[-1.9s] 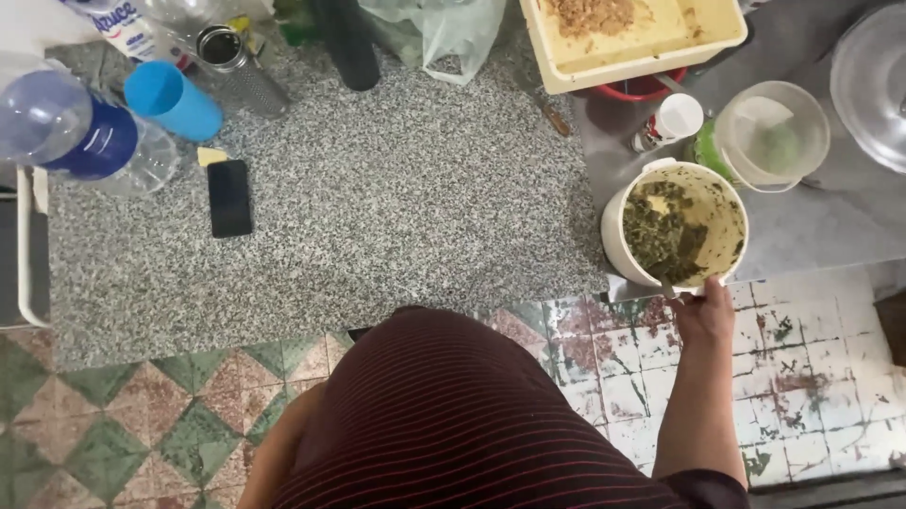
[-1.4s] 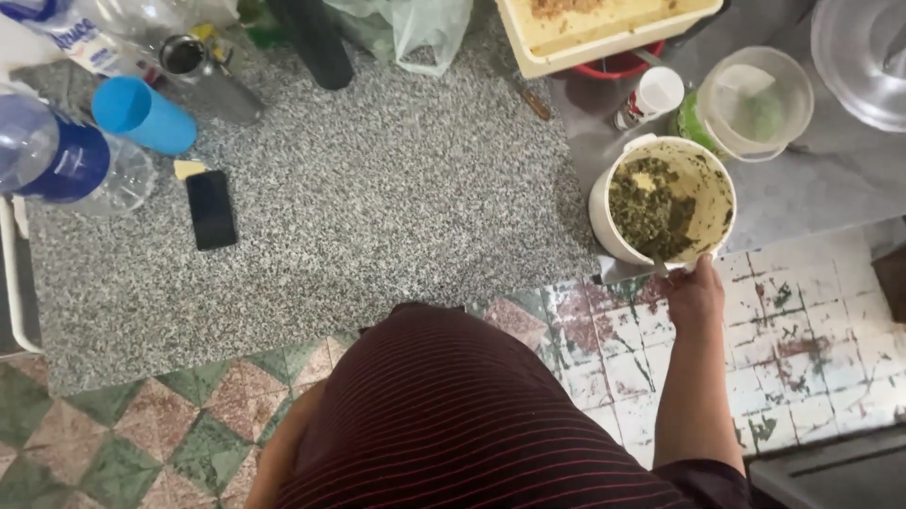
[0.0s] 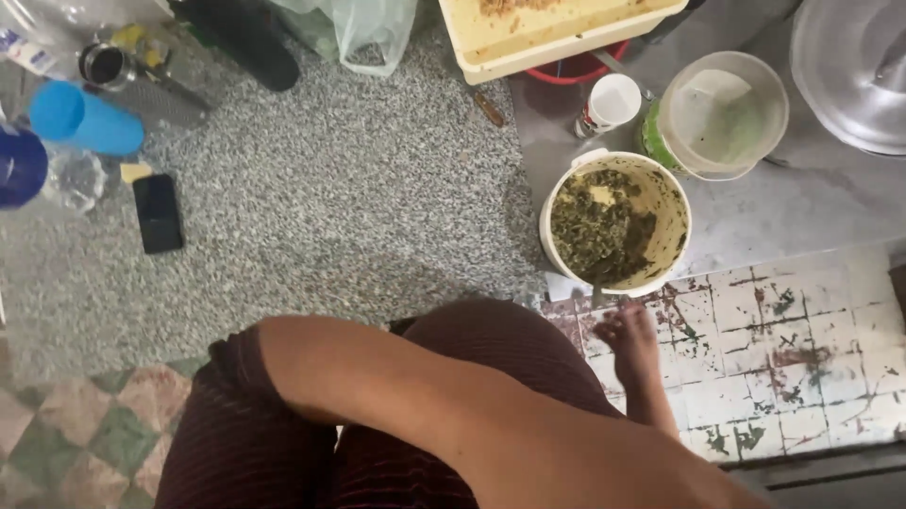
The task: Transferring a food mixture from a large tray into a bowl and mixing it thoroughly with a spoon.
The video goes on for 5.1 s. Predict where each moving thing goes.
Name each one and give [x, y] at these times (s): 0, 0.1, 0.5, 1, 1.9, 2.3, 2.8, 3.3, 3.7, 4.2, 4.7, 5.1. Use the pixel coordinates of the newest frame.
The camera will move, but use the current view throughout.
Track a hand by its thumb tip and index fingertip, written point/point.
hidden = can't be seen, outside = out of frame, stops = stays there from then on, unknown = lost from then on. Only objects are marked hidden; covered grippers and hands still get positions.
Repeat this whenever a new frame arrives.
white plastic bucket bowl: [617, 223] [617, 223] [626, 204] [569, 198] [414, 188] stops
large pale yellow plastic tray: [555, 25] [555, 25] [555, 25] [555, 25] [555, 25] outside outside [172, 133] [196, 169] [198, 167] [274, 168] [289, 169]
metal spoon: [597, 290] [597, 290] [585, 285] [571, 279] [436, 236] [436, 236] [436, 236] [436, 231] [437, 227] [448, 196] [366, 109] [274, 145]
left hand: [648, 410]/[672, 410] [677, 409]/[700, 409] [683, 280]/[706, 280] [474, 246]/[472, 229] [400, 85]/[387, 65] [452, 15]/[441, 16] [345, 54]/[330, 14] [155, 226]/[86, 170] [170, 272]/[107, 211] [173, 274]/[113, 211] [210, 273]/[158, 199] [222, 272]/[177, 202]
right hand: [620, 309]/[619, 314] [663, 285]/[643, 297] [652, 271]/[658, 259] [618, 244]/[622, 233] [476, 247]/[497, 221] [508, 288]/[524, 263] [476, 250]/[481, 220] [445, 218]/[450, 209] [429, 240]/[438, 220] [484, 226]/[483, 209] [398, 154]/[390, 126] [323, 177]/[301, 160]

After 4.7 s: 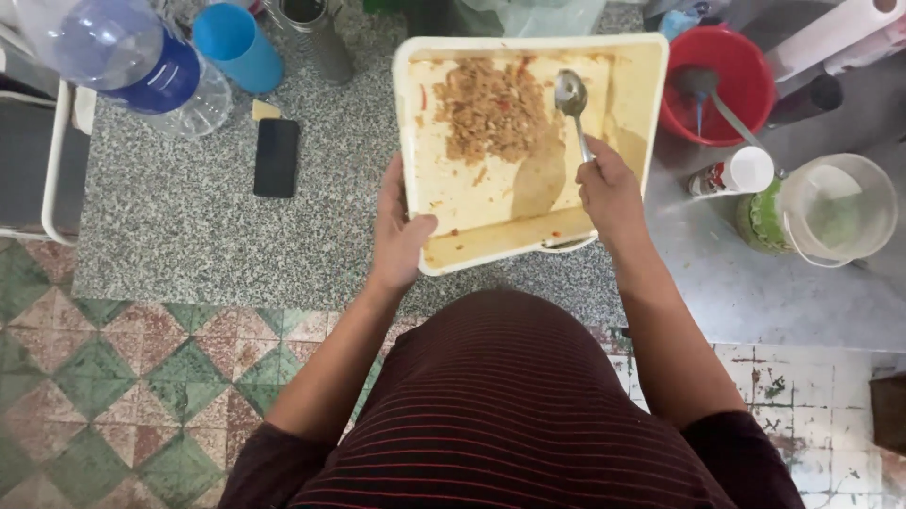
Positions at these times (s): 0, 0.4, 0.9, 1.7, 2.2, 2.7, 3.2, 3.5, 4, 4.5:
large pale yellow plastic tray: [527, 147] [530, 152] [528, 146] [387, 146] [369, 150] [365, 152] [374, 150] [375, 149] [372, 149] [368, 143]
metal spoon: [576, 120] [508, 127] [458, 168] [646, 184] [625, 209] [618, 207] [622, 211] [623, 211] [612, 215] [608, 223]
left hand: [438, 222]/[403, 143] [442, 224]/[406, 151] [450, 221]/[410, 153] [335, 233]/[299, 183] [308, 242]/[275, 187] [307, 244]/[278, 192] [316, 238]/[293, 199] [317, 243]/[295, 200] [318, 237]/[297, 188] [314, 235]/[296, 198]
right hand: [586, 167]/[582, 141] [534, 167]/[516, 147] [480, 198]/[465, 168] [661, 225]/[659, 194] [644, 244]/[641, 220] [637, 243]/[633, 215] [640, 246]/[632, 217] [641, 246]/[636, 217] [630, 249]/[624, 221] [624, 253]/[618, 226]

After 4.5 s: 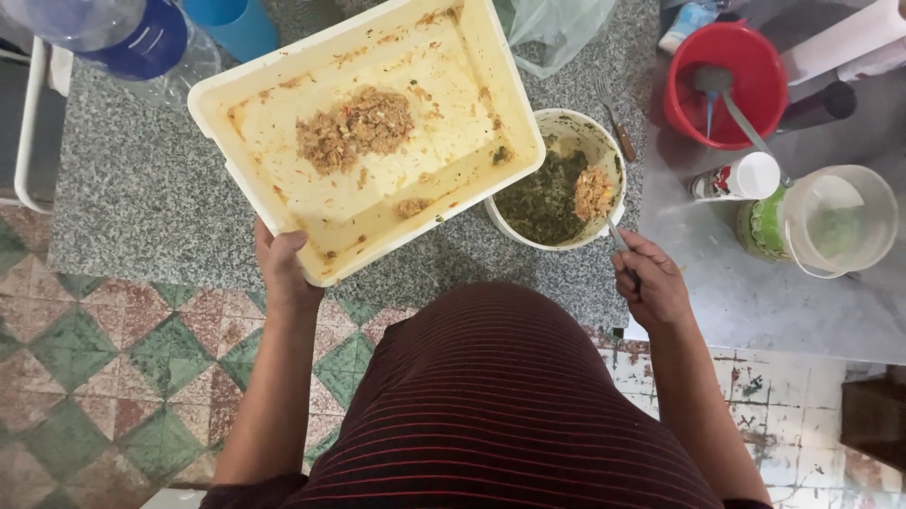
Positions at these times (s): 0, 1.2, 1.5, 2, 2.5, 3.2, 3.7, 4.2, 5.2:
large pale yellow plastic tray: [368, 133] [370, 138] [369, 138] [369, 138] [370, 141] [398, 151] [464, 156] [478, 142] [447, 143]
metal spoon: [610, 225] [609, 225] [609, 226] [609, 227] [571, 236] [545, 179] [464, 165] [412, 183] [542, 192]
left hand: [307, 227]/[288, 186] [306, 234]/[285, 187] [306, 234]/[284, 188] [308, 235]/[284, 194] [309, 226]/[287, 186] [332, 232]/[304, 171] [379, 240]/[350, 175] [412, 231]/[363, 168] [365, 236]/[340, 179]
right hand: [625, 257]/[620, 229] [625, 254]/[620, 230] [624, 254]/[617, 229] [624, 253]/[619, 231] [594, 254]/[578, 240] [586, 218]/[568, 194] [484, 199]/[471, 178] [436, 209]/[413, 187] [566, 228]/[553, 197]

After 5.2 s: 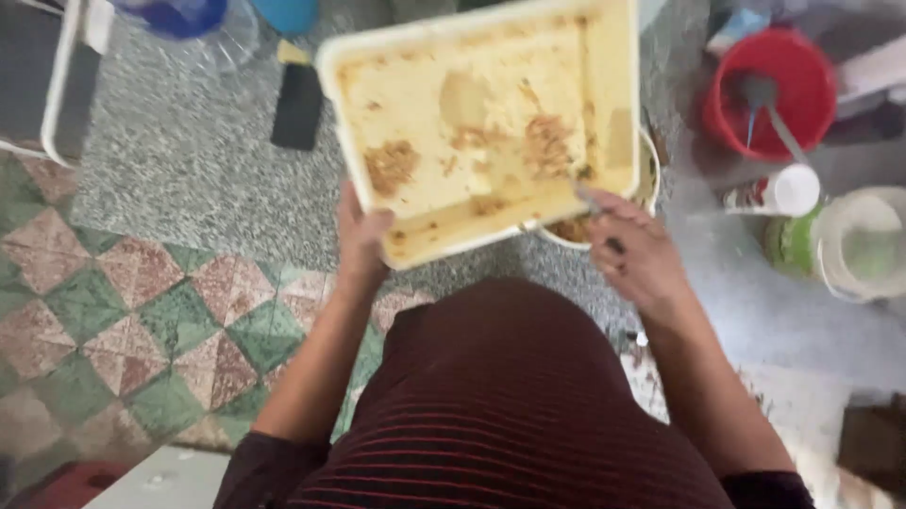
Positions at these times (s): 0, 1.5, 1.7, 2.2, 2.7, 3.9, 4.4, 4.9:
large pale yellow plastic tray: [487, 127] [421, 129] [416, 134] [473, 133] [520, 133] [517, 118] [520, 126] [511, 120]
metal spoon: [578, 187] [604, 222] [618, 212] [578, 121] [492, 130] [562, 151] [642, 110] [610, 187]
left hand: [395, 216]/[373, 156] [349, 227]/[328, 159] [349, 229]/[324, 158] [389, 220]/[364, 149] [407, 217]/[388, 142] [403, 203]/[391, 130] [415, 211]/[386, 125] [406, 214]/[372, 125]
right hand: [600, 226]/[588, 193] [627, 233]/[612, 229] [651, 227]/[634, 221] [610, 159]/[596, 136] [548, 169]/[527, 148] [605, 158]/[583, 156] [660, 153]/[663, 161] [630, 205]/[627, 209]

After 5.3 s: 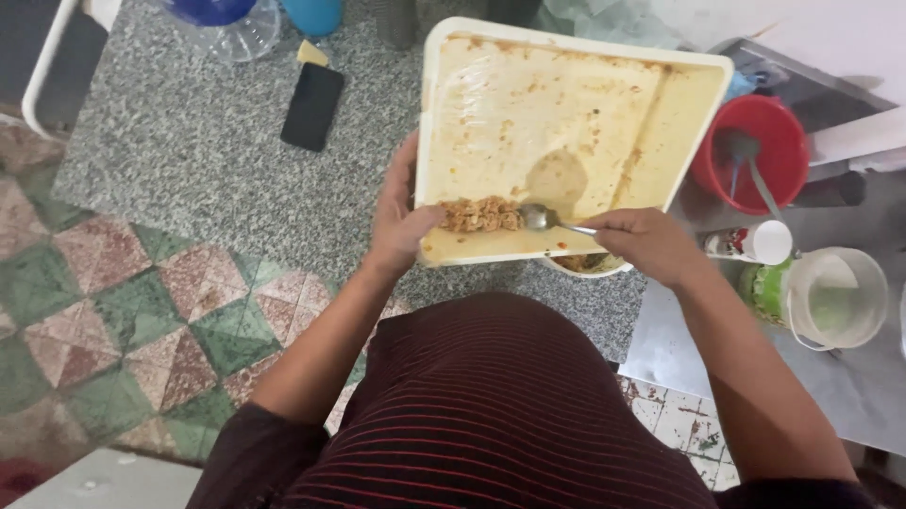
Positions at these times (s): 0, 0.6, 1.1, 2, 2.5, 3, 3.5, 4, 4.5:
large pale yellow plastic tray: [561, 144] [556, 136] [551, 134] [426, 117] [437, 124] [410, 125] [430, 158] [447, 194] [423, 192]
metal spoon: [558, 223] [483, 235] [491, 237] [584, 238] [594, 203] [585, 248] [606, 212] [606, 213] [621, 215]
left hand: [452, 215]/[424, 124] [466, 191]/[425, 128] [453, 189]/[414, 134] [349, 171]/[321, 128] [361, 176]/[333, 125] [342, 181]/[309, 136] [373, 230]/[330, 182] [396, 282]/[349, 233] [368, 283]/[325, 242]
right hand: [601, 236]/[588, 225] [513, 250]/[497, 235] [525, 256]/[506, 239] [610, 263]/[594, 246] [606, 237]/[593, 233] [630, 273]/[621, 278] [623, 224]/[620, 230] [631, 225]/[628, 234] [638, 222]/[635, 224]

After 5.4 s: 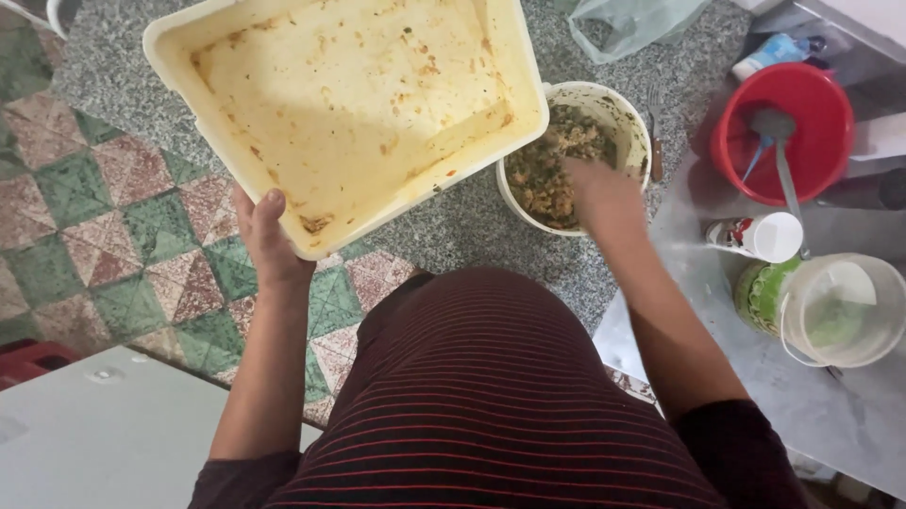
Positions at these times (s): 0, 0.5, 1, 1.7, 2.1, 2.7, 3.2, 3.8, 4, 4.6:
large pale yellow plastic tray: [351, 102] [372, 110] [443, 108] [503, 155] [485, 165] [487, 156] [490, 152] [495, 153] [503, 151] [421, 139]
metal spoon: [617, 173] [619, 163] [569, 55] [409, 94] [402, 237] [444, 224] [500, 208] [479, 213] [441, 226] [515, 188]
left hand: [277, 177]/[251, 140] [295, 200]/[266, 147] [345, 198]/[311, 145] [383, 232]/[351, 156] [347, 240]/[340, 158] [356, 229]/[346, 148] [363, 225]/[345, 142] [395, 231]/[350, 147] [391, 231]/[356, 144] [323, 232]/[272, 161]
right hand: [577, 188]/[572, 194] [647, 185]/[635, 173] [586, 100]/[581, 69] [474, 136]/[448, 114] [482, 234]/[428, 235] [483, 220]/[526, 234] [563, 212]/[529, 210] [520, 216]/[504, 213] [474, 225]/[457, 224] [558, 209]/[540, 188]

